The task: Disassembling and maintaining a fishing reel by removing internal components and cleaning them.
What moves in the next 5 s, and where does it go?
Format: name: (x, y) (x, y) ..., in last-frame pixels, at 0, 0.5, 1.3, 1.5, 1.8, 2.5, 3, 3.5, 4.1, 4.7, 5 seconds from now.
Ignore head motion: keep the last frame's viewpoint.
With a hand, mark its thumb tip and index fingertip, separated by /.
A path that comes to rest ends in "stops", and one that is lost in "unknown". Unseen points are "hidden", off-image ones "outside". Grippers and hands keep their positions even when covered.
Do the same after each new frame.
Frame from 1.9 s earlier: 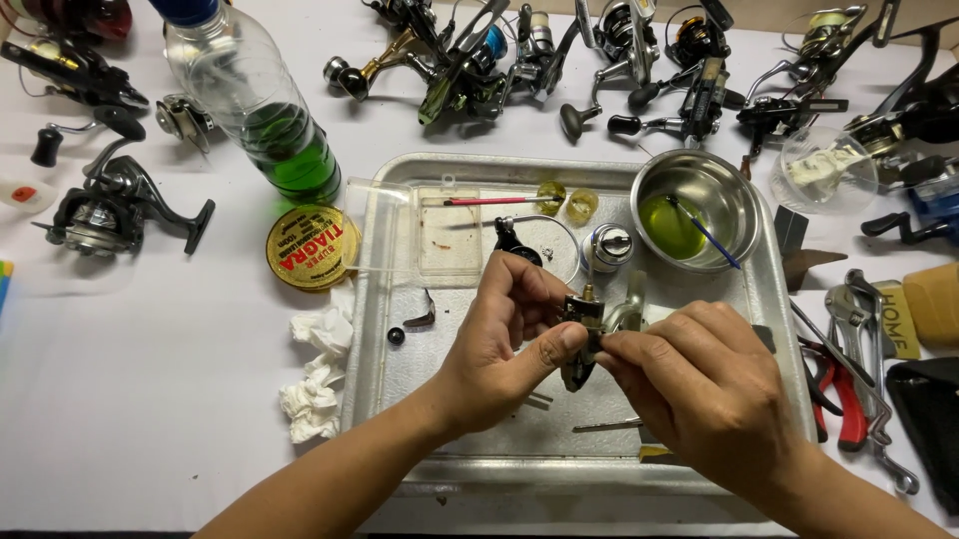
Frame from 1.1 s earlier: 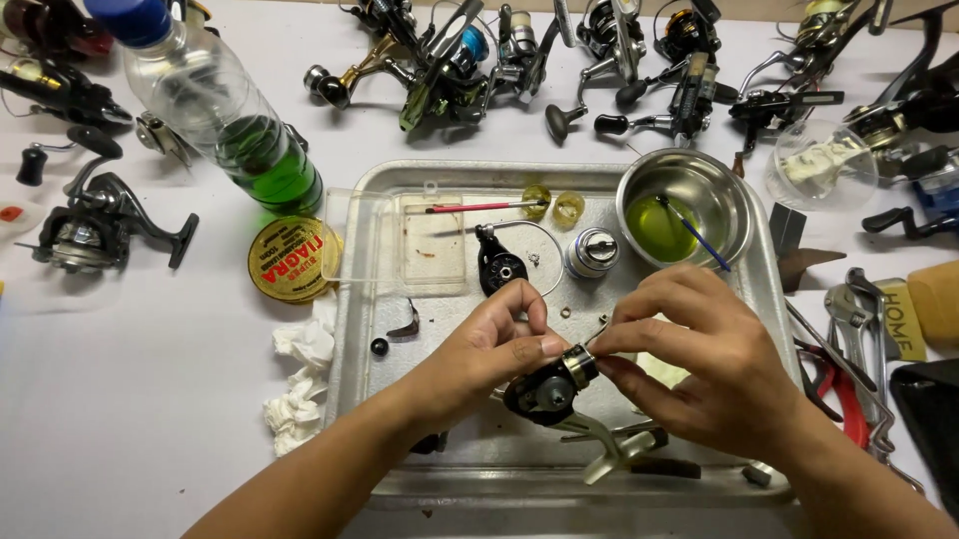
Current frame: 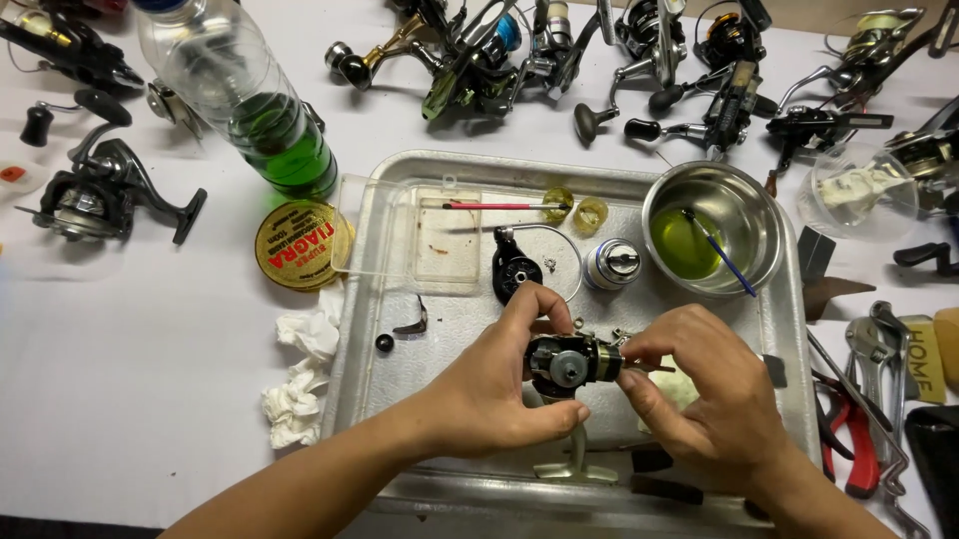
right hand: (625, 371)/(627, 357) (632, 359)/(626, 366) (624, 368)/(624, 366) (626, 365)/(628, 366) (628, 363)/(630, 370) (628, 363)/(630, 373) (631, 360)/(631, 376) (627, 365)/(627, 374) stops

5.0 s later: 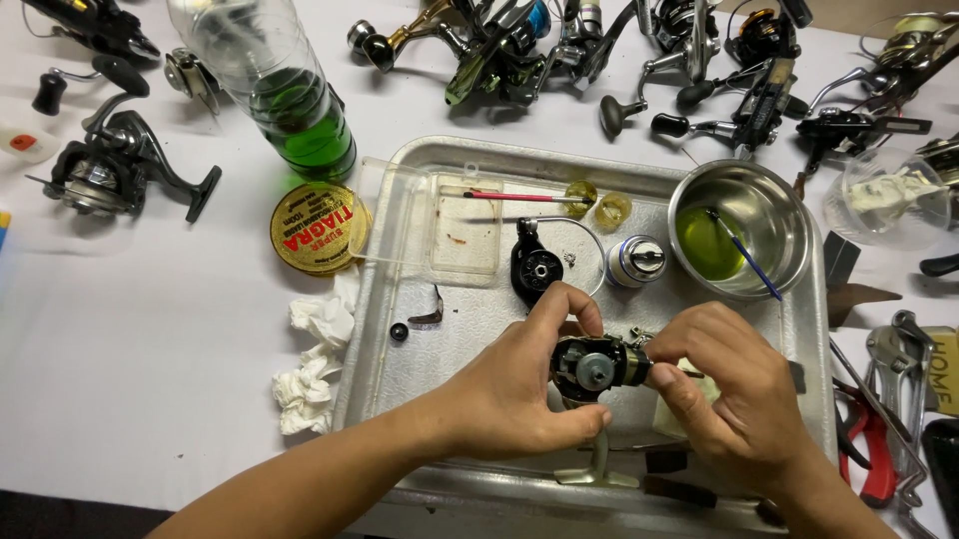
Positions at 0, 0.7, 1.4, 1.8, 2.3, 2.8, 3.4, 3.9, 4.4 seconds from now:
spinning reel body with metal foot and shaft: (595, 370) (547, 324) (524, 302) (530, 297) (547, 300) (577, 316) (625, 359) stops
metal reel side cover plate: (638, 338) (638, 338) (638, 338) (638, 338) (688, 370) (759, 415) (636, 390) (660, 386) (639, 386)
crumpled stained tissue: hidden (766, 387) (765, 404) (775, 430) (792, 474) (792, 474) hidden hidden hidden
left hand: (607, 412)/(591, 339) (515, 266)/(545, 288) (482, 267)/(517, 262) (492, 269)/(517, 262) (514, 279)/(557, 250) (547, 295)/(577, 275) (601, 368)/(612, 318) (604, 368)/(612, 320) (605, 375)/(612, 329)
right hand: (659, 366)/(653, 370) (729, 475)/(731, 409) (782, 467)/(789, 450) (718, 390)/(717, 381) (659, 339)/(650, 347) (781, 381)/(785, 379) (668, 365)/(679, 378) (694, 364)/(707, 373) (672, 368)/(682, 377)

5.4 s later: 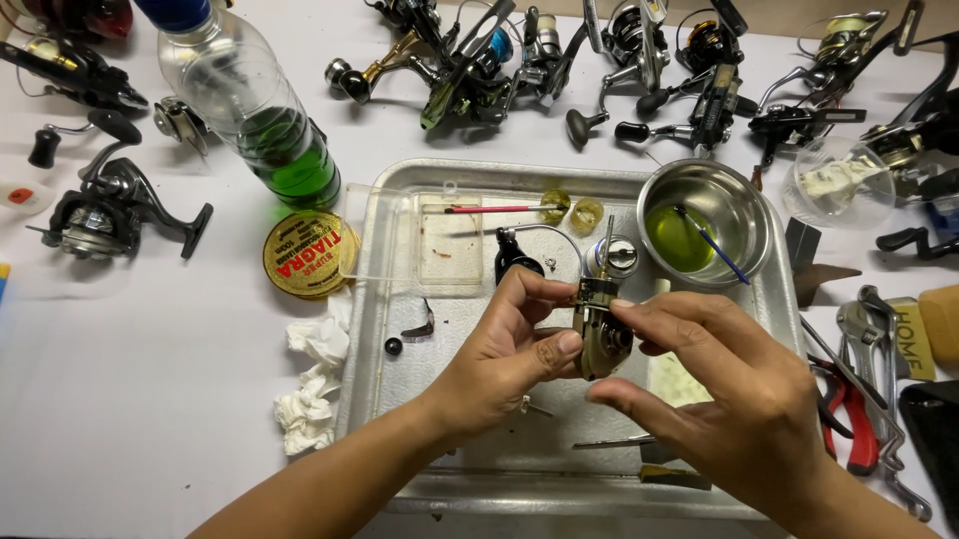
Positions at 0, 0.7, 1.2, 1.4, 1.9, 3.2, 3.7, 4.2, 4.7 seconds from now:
spinning reel body with metal foot and shaft: (598, 326) (602, 330) (603, 330) (607, 331) (613, 340) (565, 294) (595, 309) (595, 309) (583, 319)
metal reel side cover plate: (611, 343) (616, 346) (615, 348) (616, 348) (621, 361) (566, 310) (586, 323) (591, 325) (580, 334)
left hand: (574, 339)/(574, 300) (575, 346)/(578, 305) (577, 349)/(573, 305) (577, 348)/(575, 305) (580, 355)/(581, 313) (570, 324)/(543, 279) (593, 352)/(579, 284) (578, 326)/(589, 298) (596, 341)/(593, 335)
right hand: (594, 390)/(627, 310) (597, 385)/(634, 318) (602, 382)/(641, 323) (602, 379)/(643, 321) (610, 389)/(652, 334) (618, 370)/(663, 323) (626, 345)/(666, 321) (631, 343)/(691, 344) (623, 352)/(677, 343)

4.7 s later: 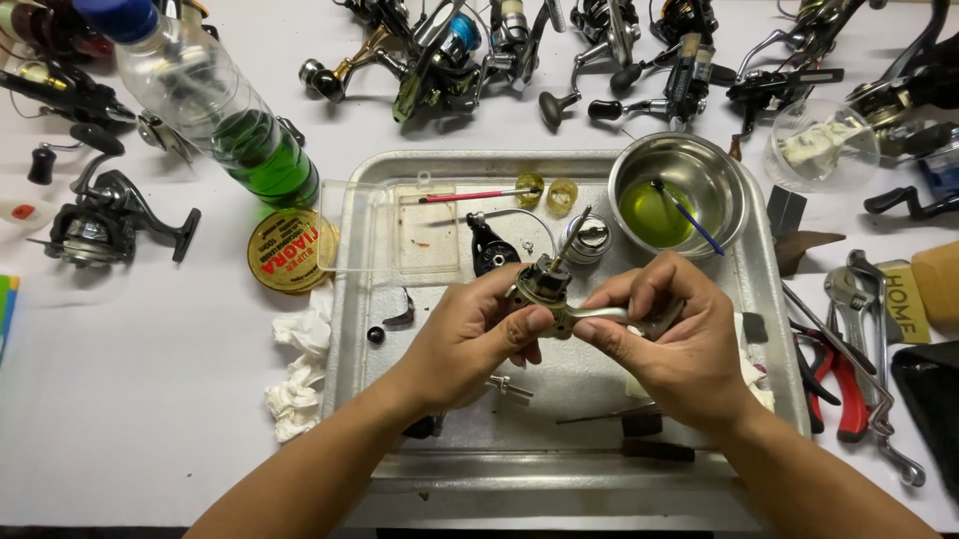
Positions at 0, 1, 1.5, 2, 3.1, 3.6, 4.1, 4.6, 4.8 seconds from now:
spinning reel body with metal foot and shaft: (542, 298) (548, 295) (552, 297) (476, 248) (391, 235) (499, 284) (506, 293) stops
metal reel side cover plate: (538, 311) (546, 309) (550, 314) (467, 262) (385, 241) (503, 293) (514, 303) stops
left hand: (548, 317)/(555, 313) (530, 305)/(567, 305) (537, 318)/(569, 310) (450, 263)/(456, 244) (366, 241)/(378, 220) (493, 298)/(506, 268) (515, 318)/(520, 285) (525, 319)/(522, 284) (525, 317)/(519, 288)
right hand: (585, 329)/(637, 316) (580, 319)/(642, 318) (596, 324)/(649, 320) (656, 279)/(648, 247) (483, 343)/(504, 345) (540, 296)/(548, 283) (538, 285)/(542, 276) (535, 288)/(548, 280) (539, 284)/(549, 279)

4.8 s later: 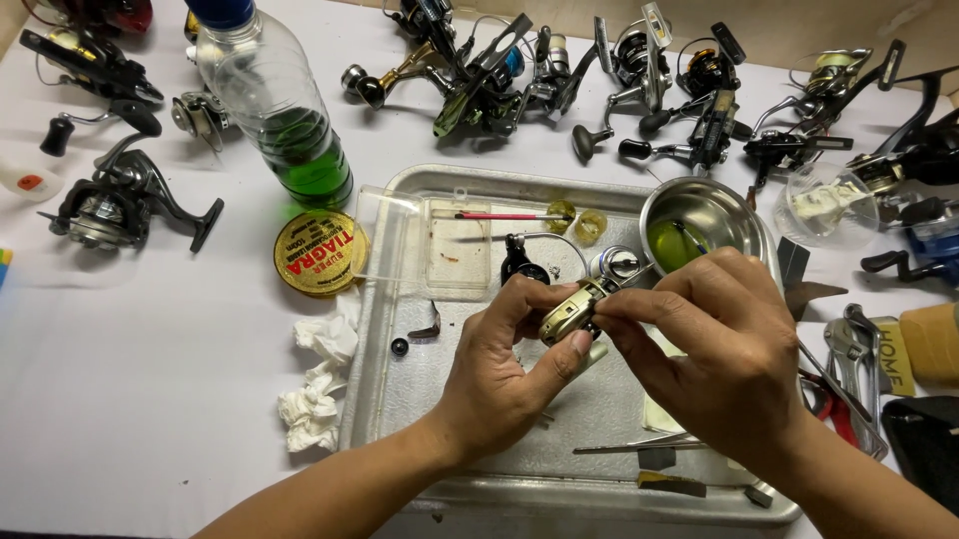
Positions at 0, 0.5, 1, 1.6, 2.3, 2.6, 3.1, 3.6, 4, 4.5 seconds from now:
spinning reel body with metal foot and shaft: (571, 313) (572, 313) (570, 312) (557, 302) (547, 294) (549, 294) (548, 295) (549, 302) (549, 306) (551, 319)
metal reel side cover plate: (578, 323) (581, 324) (577, 319) (556, 307) (546, 300) (547, 299) (547, 300) (549, 307) (554, 314) (557, 328)
crumpled stained tissue: (728, 384) (728, 384) (728, 384) (728, 384) (739, 404) (776, 406) (753, 384) (757, 360) stops
long thin screwdriver with red handle: (656, 448) (656, 448) (656, 448) (656, 448) (656, 448) (656, 448) (656, 448) (656, 448) (665, 447) (726, 413)
left hand: (583, 339)/(576, 310) (582, 339)/(573, 311) (584, 335)/(567, 311) (555, 308)/(538, 283) (542, 306)/(518, 275) (541, 305)/(520, 277) (541, 305)/(520, 277) (546, 313)/(526, 279) (549, 320)/(527, 295) (556, 345)/(536, 314)
right hand: (601, 307)/(611, 304) (599, 309)/(609, 304) (598, 301)/(603, 289) (706, 400)/(712, 387) (748, 475)/(740, 408) (824, 438)/(800, 415) (755, 378)/(750, 360) (755, 453)/(755, 433) (764, 462)/(741, 426) (848, 453)/(821, 429)

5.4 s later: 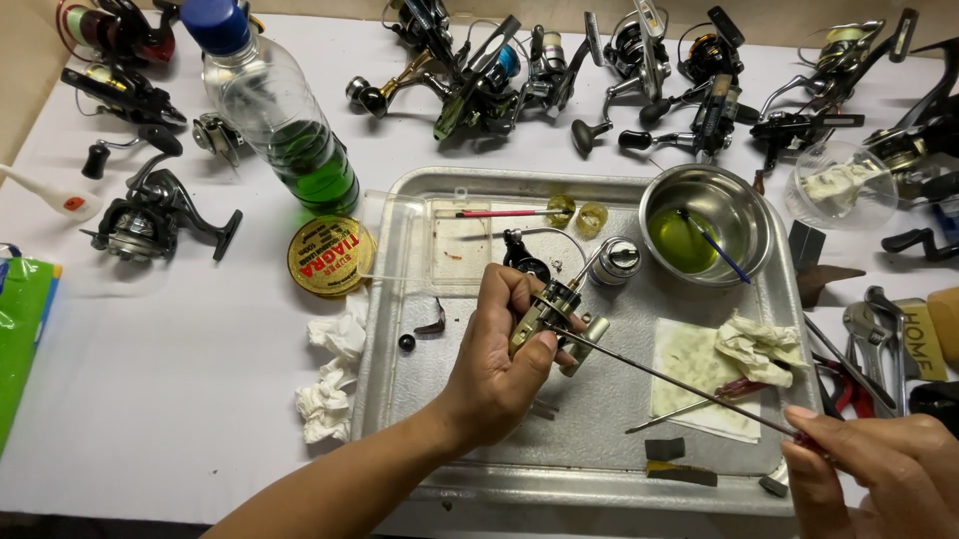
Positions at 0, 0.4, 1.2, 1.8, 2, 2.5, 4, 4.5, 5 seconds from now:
spinning reel body with metal foot and shaft: (547, 319) (546, 324) (544, 329) (549, 337) (552, 339) (555, 344) (561, 357) (572, 373) (586, 392)
metal reel side cover plate: (553, 328) (552, 333) (548, 341) (552, 351) (555, 353) (558, 358) (564, 370) (570, 391) (580, 411)
long thin screwdriver with red handle: (704, 395) (702, 397) (693, 396) (697, 400) (698, 403) (699, 408) (695, 421) (675, 435) (662, 441)
left hand: (548, 333)/(532, 315) (548, 339)/(529, 319) (549, 350)/(521, 330) (557, 365)/(526, 333) (559, 366)/(527, 337) (562, 372)/(534, 343) (564, 387)/(540, 353) (566, 403)/(550, 387) (573, 421)/(562, 406)
right hand: (794, 436)/(805, 408) (788, 444)/(796, 411) (777, 439)/(752, 417) (773, 434)/(758, 411) (782, 426)/(755, 427) (781, 429)/(752, 435) (770, 458)/(764, 432) (718, 522)/(725, 441) (732, 473)/(698, 430)

